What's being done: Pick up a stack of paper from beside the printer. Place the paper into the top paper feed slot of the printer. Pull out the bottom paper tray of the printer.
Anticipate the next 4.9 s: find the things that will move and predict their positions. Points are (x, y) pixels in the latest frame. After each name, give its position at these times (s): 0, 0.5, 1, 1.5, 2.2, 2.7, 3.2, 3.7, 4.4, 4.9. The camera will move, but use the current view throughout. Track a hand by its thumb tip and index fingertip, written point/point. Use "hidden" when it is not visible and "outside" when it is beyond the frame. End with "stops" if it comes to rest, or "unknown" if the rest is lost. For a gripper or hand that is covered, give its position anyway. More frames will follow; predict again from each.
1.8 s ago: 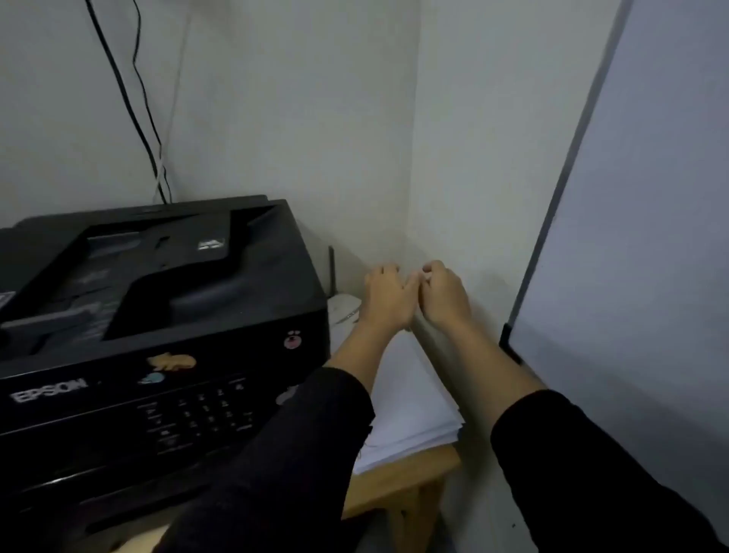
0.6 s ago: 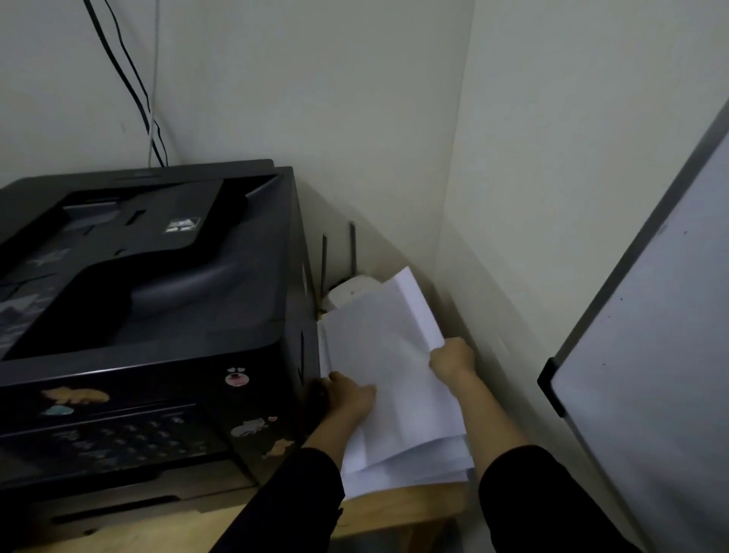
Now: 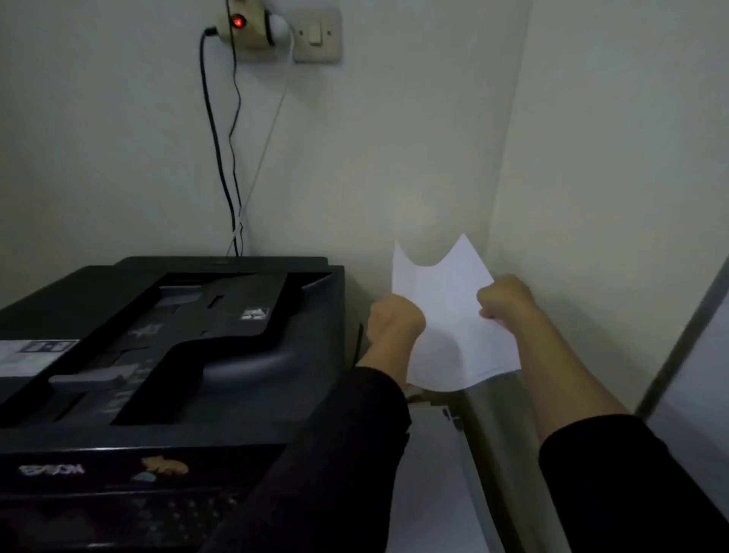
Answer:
thin stack of white paper: (447, 322) (255, 280) (50, 236) outside (9, 207) (15, 193) (40, 307) (44, 316) (51, 318) (51, 318)

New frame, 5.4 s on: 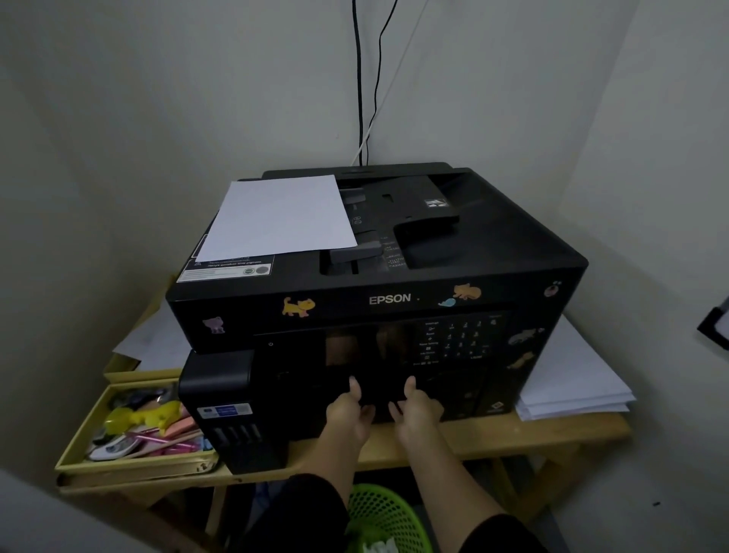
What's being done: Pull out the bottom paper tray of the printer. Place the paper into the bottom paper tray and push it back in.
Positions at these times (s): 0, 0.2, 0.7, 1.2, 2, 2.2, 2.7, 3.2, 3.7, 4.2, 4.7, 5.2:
thin stack of white paper: (280, 213) (280, 213) (280, 213) (280, 213) (280, 213) (280, 213) (280, 213) (280, 213) (280, 213) (283, 216) (294, 185) (301, 119)
black printer paper tray: (382, 410) (381, 410) (384, 424) (387, 421) (404, 512) (407, 525) (407, 532) outside (404, 546) stops
left hand: (363, 383)/(366, 387) (360, 380)/(368, 393) (353, 393)/(324, 434) (360, 429)/(324, 420) outside outside outside outside (351, 272)/(342, 268) (282, 233)/(270, 232) (246, 201)/(231, 205) (235, 140)/(238, 147)
right hand: (403, 381)/(414, 388) (399, 380)/(412, 389) (413, 407)/(479, 440) (418, 423)/(425, 423) (439, 549)/(471, 549) outside outside outside/(465, 543) (393, 260)/(396, 253) (345, 215)/(347, 213) (346, 195)/(349, 199) (354, 169)/(349, 149)

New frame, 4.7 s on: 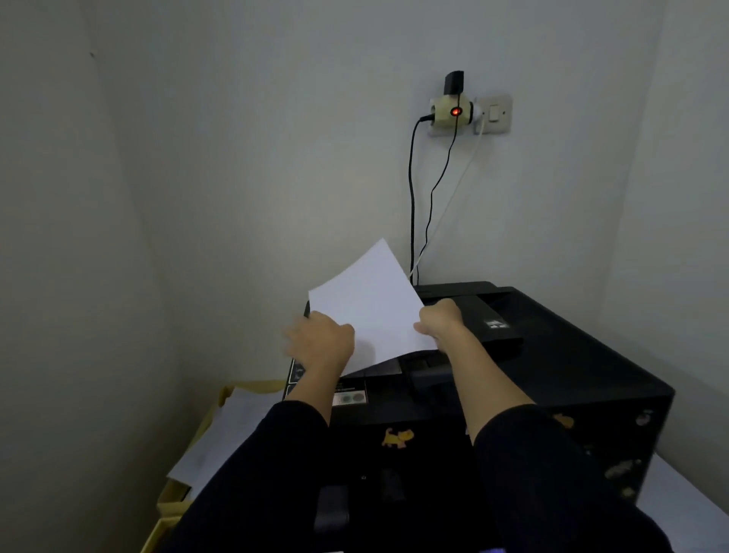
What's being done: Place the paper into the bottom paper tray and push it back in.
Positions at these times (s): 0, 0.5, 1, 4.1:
thin stack of white paper: (368, 310) (378, 258) (375, 256) outside
left hand: (339, 329)/(322, 331) (334, 280)/(331, 283) (330, 307)/(326, 305) outside
right hand: (423, 322)/(423, 324) (434, 301)/(425, 284) (418, 313)/(415, 302) outside

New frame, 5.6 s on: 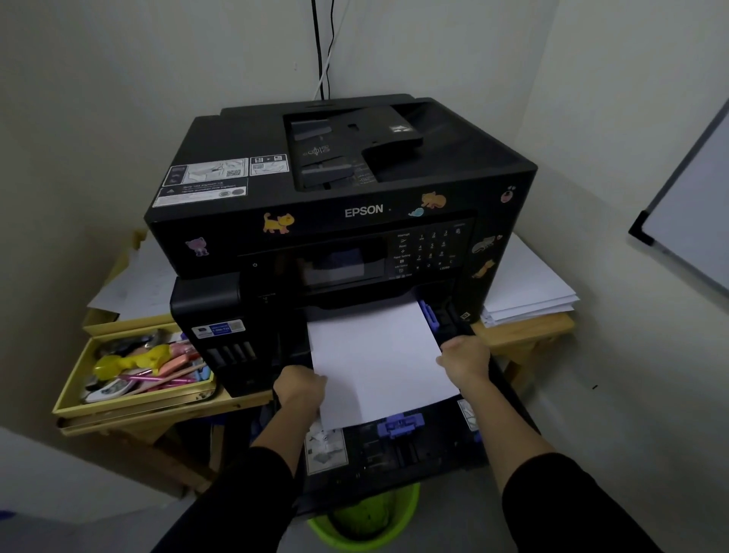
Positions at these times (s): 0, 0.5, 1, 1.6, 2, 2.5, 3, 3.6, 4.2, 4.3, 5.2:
thin stack of white paper: (375, 360) (371, 348) (372, 355) (376, 356) (379, 361) (372, 339) (369, 329) (370, 327) (365, 315) stops
black printer paper tray: (390, 405) (390, 405) (390, 405) (393, 402) (396, 407) (385, 377) (378, 358) (377, 353) (373, 334) stops
left hand: (321, 377)/(312, 384) (314, 358)/(313, 365) (311, 373)/(306, 363) (408, 445)/(374, 378) (385, 483)/(373, 408) (367, 447)/(359, 380) (351, 395)/(296, 368) (320, 364)/(272, 401) (309, 348)/(265, 377) (312, 351)/(264, 376) (330, 327)/(318, 322)

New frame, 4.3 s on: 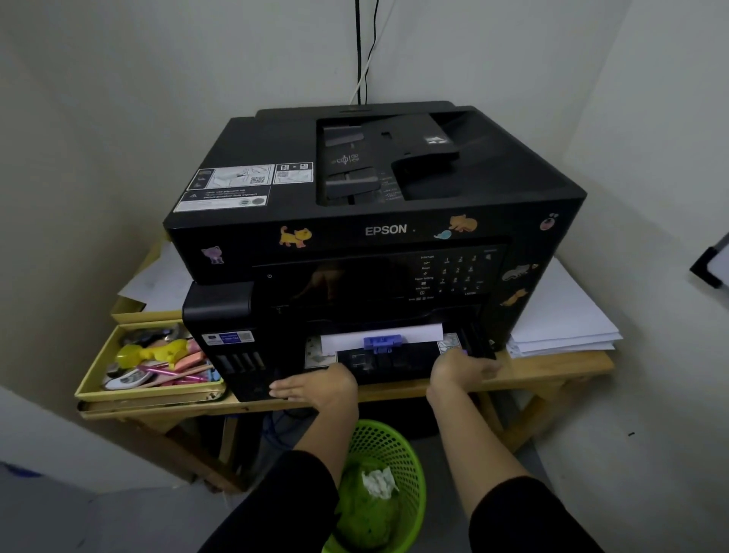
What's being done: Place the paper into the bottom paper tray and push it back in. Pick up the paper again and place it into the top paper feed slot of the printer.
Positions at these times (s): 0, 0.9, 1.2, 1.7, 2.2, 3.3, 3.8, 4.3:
left hand: (321, 368)/(270, 388) (342, 343)/(332, 336) (342, 355)/(287, 355) (319, 321)/(301, 365) (322, 304)/(305, 367) (328, 300)/(337, 327) (366, 314)/(347, 348) (468, 357)/(444, 352)
right hand: (460, 356)/(499, 366) (436, 348)/(432, 332) (445, 344)/(489, 347) (463, 313)/(476, 348) (451, 292)/(461, 325) (444, 291)/(463, 323) (459, 296)/(470, 319) (508, 341)/(515, 344)

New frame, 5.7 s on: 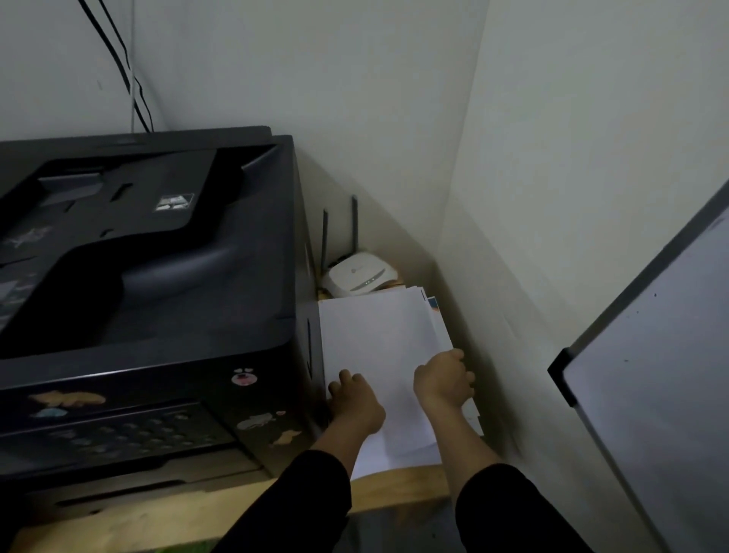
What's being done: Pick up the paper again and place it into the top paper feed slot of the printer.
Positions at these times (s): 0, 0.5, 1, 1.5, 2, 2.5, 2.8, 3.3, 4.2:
thin stack of white paper: (385, 371) (393, 344) (427, 214) (231, 113) outside outside outside outside outside
left hand: (374, 407)/(357, 383) (375, 364)/(333, 366) (368, 218)/(354, 215) (121, 107)/(135, 110) outside outside outside outside outside
right hand: (427, 368)/(451, 364) (452, 331)/(445, 332) (496, 207)/(491, 212) (293, 63)/(301, 73) outside outside outside outside outside

